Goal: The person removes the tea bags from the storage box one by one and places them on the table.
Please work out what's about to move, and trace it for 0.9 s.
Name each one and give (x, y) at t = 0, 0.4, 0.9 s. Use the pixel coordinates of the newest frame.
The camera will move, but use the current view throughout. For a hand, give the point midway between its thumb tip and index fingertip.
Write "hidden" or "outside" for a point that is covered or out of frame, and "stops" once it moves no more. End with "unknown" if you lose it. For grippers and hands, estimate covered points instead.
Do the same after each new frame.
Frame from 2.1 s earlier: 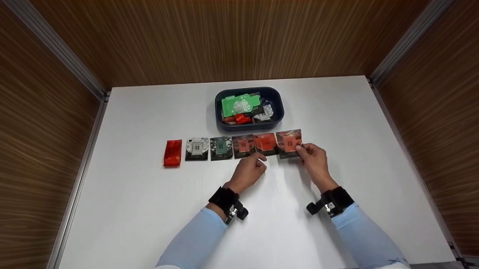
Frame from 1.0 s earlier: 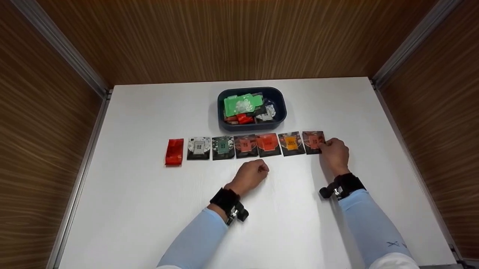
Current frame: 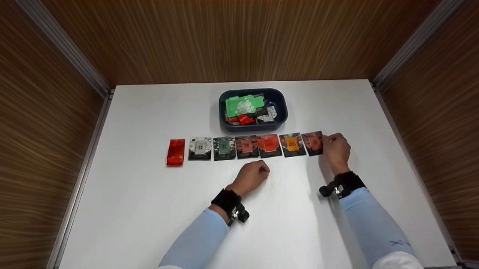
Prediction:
left hand: (271, 171) (271, 167) (249, 124)
right hand: (329, 137) (305, 126) (278, 114)

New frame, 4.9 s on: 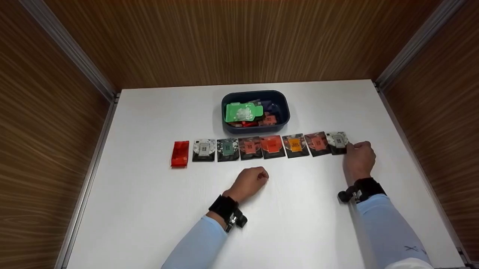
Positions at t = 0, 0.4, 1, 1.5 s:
left hand: (271, 177) (271, 176) (258, 130) (257, 115)
right hand: (356, 143) (341, 140) (284, 129) (267, 113)

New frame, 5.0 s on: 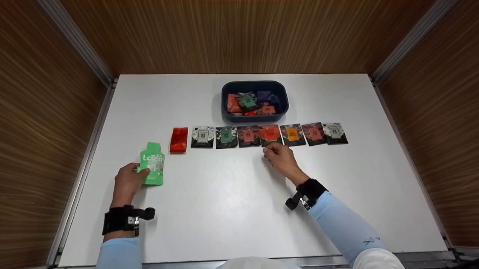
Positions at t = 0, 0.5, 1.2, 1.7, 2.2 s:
left hand: (150, 166) (150, 160) (153, 147) (213, 115) (246, 104)
right hand: (268, 150) (268, 152) (269, 149) (272, 118) (261, 101)

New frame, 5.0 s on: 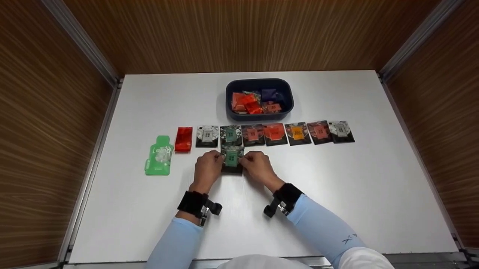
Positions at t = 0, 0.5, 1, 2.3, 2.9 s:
dark green tea bag: (232, 159) (212, 163) (187, 165) (180, 163) (180, 163)
left hand: (228, 156) (208, 159) (181, 162) (213, 133) (252, 107)
right hand: (245, 160) (246, 159) (248, 159) (263, 137) (273, 106)

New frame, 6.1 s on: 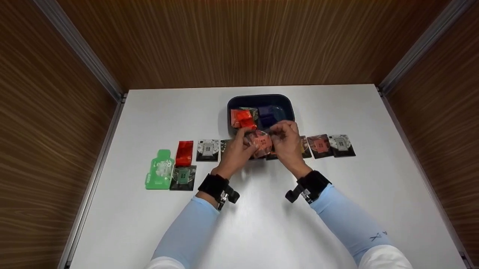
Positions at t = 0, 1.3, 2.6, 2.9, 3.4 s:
reddish-brown tea bag: hidden (220, 179) (199, 172) stops

